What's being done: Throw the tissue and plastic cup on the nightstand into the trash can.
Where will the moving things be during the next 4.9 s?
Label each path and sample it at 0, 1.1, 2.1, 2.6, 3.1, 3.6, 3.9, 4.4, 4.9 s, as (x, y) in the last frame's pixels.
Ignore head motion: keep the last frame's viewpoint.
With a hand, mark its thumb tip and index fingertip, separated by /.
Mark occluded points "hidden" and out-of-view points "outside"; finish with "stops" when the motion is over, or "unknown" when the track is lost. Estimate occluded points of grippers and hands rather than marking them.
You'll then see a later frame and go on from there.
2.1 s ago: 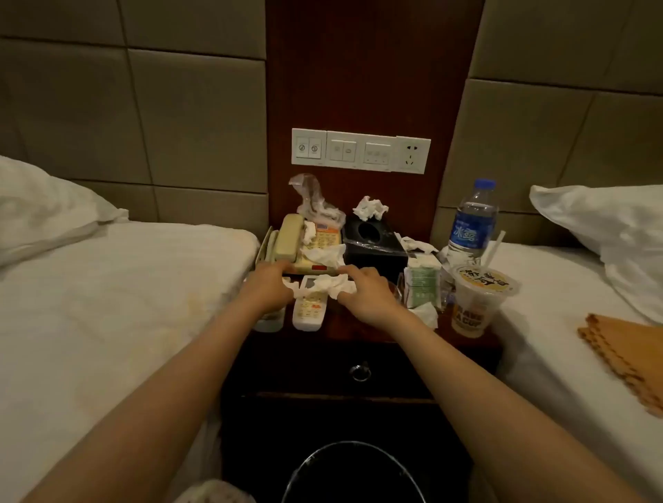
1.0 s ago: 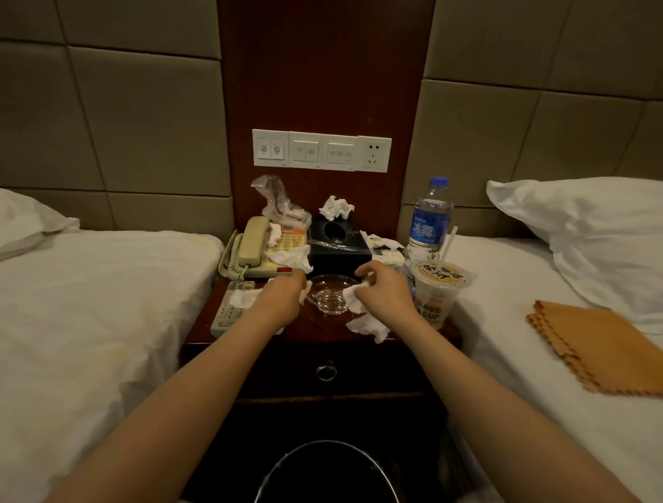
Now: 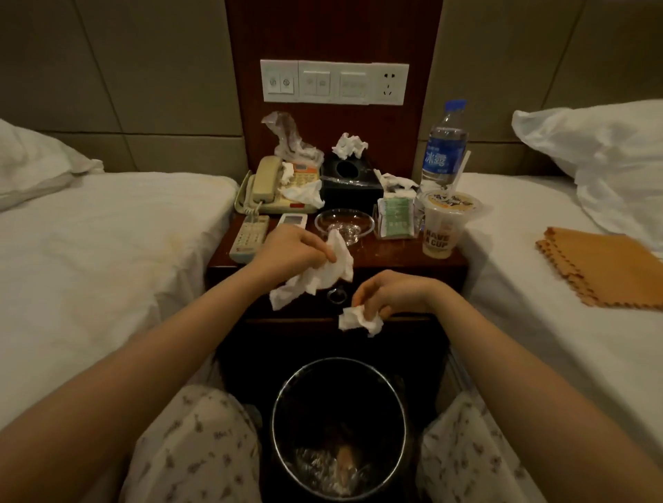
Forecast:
crumpled white tissue: (316, 272) (323, 458) (323, 458) (323, 458) (323, 458) (323, 458) hidden hidden hidden
crumpled white tissue: (359, 320) (338, 448) (338, 448) (338, 448) (338, 448) (338, 448) hidden hidden hidden
crumpled white tissue: (302, 193) (302, 193) (302, 166) (309, 157) (294, 221) (320, 345) (323, 413) stops
thin clear straw wrapper: (350, 183) (350, 183) (332, 169) (344, 168) (330, 247) (329, 354) (363, 414) hidden hidden
left hand: (319, 256)/(336, 258) (325, 270)/(335, 275) (300, 174)/(296, 174) (301, 168)/(301, 160) (309, 239)/(311, 225) (329, 365)/(326, 360) (324, 390)/(318, 369) (315, 221)/(322, 212) (300, 178)/(305, 165)
right hand: (364, 317)/(354, 312) (346, 264)/(337, 270) (347, 175)/(348, 177) (344, 170)/(338, 174) (319, 215)/(316, 216) (334, 352)/(328, 348) (346, 369)/(337, 368) (341, 221)/(333, 217) (352, 168)/(341, 173)

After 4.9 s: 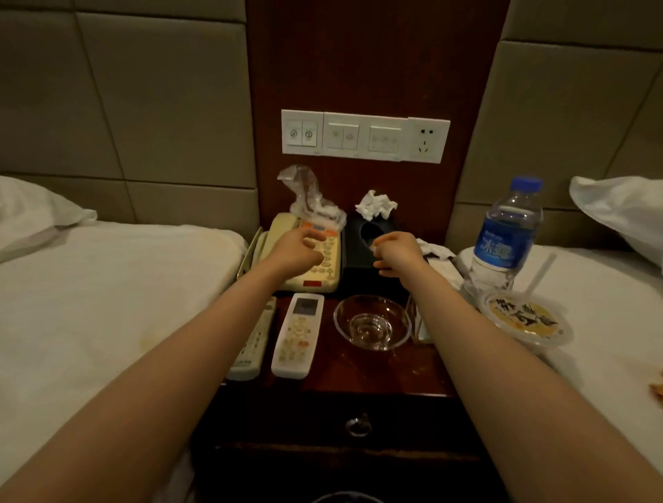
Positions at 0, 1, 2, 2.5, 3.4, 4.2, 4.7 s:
clear plastic bag: (311, 200) (309, 192) (334, 301) outside outside stops
balled-up white tissue: (376, 205) (365, 208) (361, 322) outside outside outside hidden
plastic drink cup with straw: (518, 326) (518, 326) (518, 326) (518, 326) (513, 336) (381, 440) outside
left hand: (318, 258)/(325, 240) (328, 219)/(331, 220) (352, 258)/(357, 262) (386, 438)/(393, 452) (434, 368)/(438, 360) (384, 451)/(376, 424) outside
right hand: (382, 246)/(369, 251) (370, 210)/(371, 205) (361, 295)/(351, 296) (378, 455)/(370, 476) (526, 374)/(550, 348) (393, 464)/(414, 408) outside

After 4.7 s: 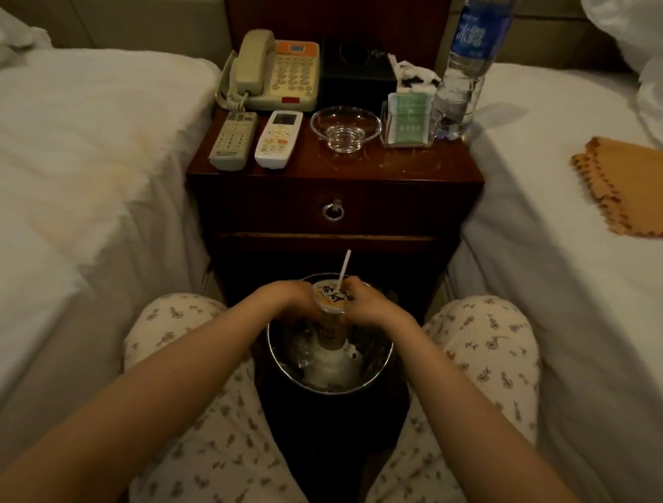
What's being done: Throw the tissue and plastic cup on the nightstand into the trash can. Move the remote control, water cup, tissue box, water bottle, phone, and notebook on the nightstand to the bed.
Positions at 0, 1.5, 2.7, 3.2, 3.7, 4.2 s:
wad of white tissues: (413, 77) (413, 77) (409, 60) (406, 38) (400, 38) (398, 44)
left hand: (327, 319)/(322, 309) (377, 58)/(389, 64) (392, 40)/(400, 44) (390, 16)/(393, 21) (382, 17)/(390, 16) (383, 14)/(389, 15)
right hand: (334, 321)/(342, 281) (399, 106)/(403, 78) (427, 58)/(437, 59) (407, 53)/(417, 65) (406, 66)/(415, 65) (403, 81)/(407, 74)

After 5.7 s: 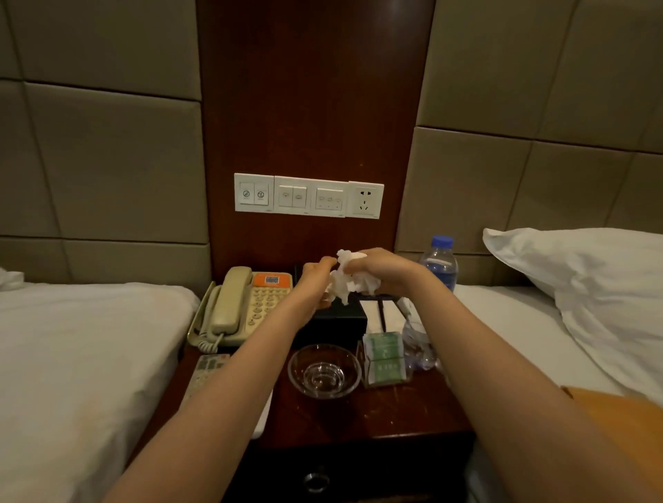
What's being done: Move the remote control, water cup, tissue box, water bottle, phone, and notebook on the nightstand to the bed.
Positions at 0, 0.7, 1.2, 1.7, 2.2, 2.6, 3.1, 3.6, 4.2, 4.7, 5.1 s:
wad of white tissues: (350, 277) (343, 460) outside outside outside outside hidden hidden hidden hidden hidden
grey TV remote: (204, 379) (204, 379) (204, 379) (204, 379) (210, 380) (215, 381) (198, 367) (118, 331) (86, 321) (92, 319) (93, 320)
white air-conditioner remote: (262, 413) (262, 413) (262, 413) (262, 413) (262, 413) (256, 378) (256, 368) (188, 315) (116, 282) (102, 297) (101, 296)
left hand: (333, 260)/(333, 268) (317, 425)/(336, 427) outside outside (252, 388)/(262, 387) (226, 392)/(193, 366) (201, 354)/(176, 361) (91, 326)/(106, 323) (75, 322)/(27, 334) (78, 311)/outside (83, 317)/(2, 301)
right hand: (341, 270)/(340, 270) (329, 424)/(321, 426) outside outside (283, 420)/(273, 416) (217, 400)/(270, 359) (228, 387)/(279, 347) (172, 315)/(207, 306) (117, 295)/(141, 273) (117, 300)/(127, 275) (141, 293)/(150, 272)

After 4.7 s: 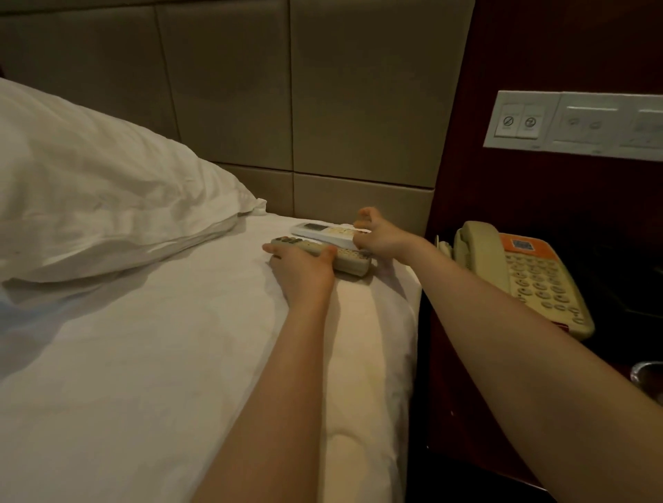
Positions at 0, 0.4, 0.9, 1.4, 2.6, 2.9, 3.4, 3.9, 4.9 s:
clear glass ashtray: (651, 381) (651, 381) (651, 381) (651, 381) (564, 324) (370, 273) (251, 250) (241, 264) (229, 270)
clear holder with green packets: outside outside outside outside outside (550, 287) (345, 267) (304, 268) (307, 265)
left hand: (328, 244)/(263, 242) (336, 252)/(274, 221) (443, 292)/(423, 240) outside/(660, 332) outside/(556, 252) (435, 309)/(351, 213) (290, 268)/(235, 196) (282, 268)/(232, 219) (597, 231)/(528, 169)
right hand: (353, 239)/(358, 214) (385, 235)/(387, 213) (523, 266)/(504, 238) outside outside (540, 296)/(585, 237) (343, 283)/(375, 229) (303, 282)/(332, 235) (599, 279)/(647, 208)

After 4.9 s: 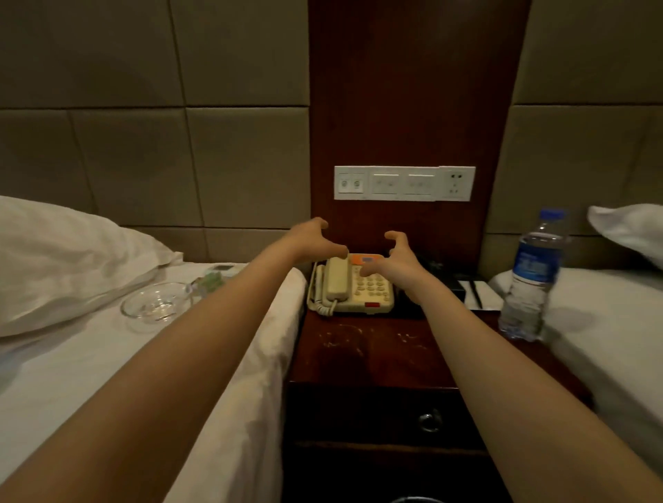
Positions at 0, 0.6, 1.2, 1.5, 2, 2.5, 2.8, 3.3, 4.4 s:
water bottle with blue label: (534, 276) (534, 276) (531, 272) (536, 275) (467, 261) (274, 287) (153, 313) (47, 360) (21, 368)
left hand: (348, 250)/(326, 221) (519, 298)/(490, 259) (523, 312)/(506, 279) (533, 311)/(514, 284) (480, 287)/(448, 256) (283, 307)/(255, 289) (168, 327)/(138, 308) (70, 379)/(21, 355) (34, 396)/(26, 366)
right hand: (358, 272)/(383, 234) (532, 282)/(564, 256) (511, 286)/(536, 276) (518, 288)/(537, 277) (447, 244)/(445, 258) (253, 260)/(259, 285) (139, 288)/(153, 313) (32, 337)/(26, 365) (49, 339)/(38, 358)

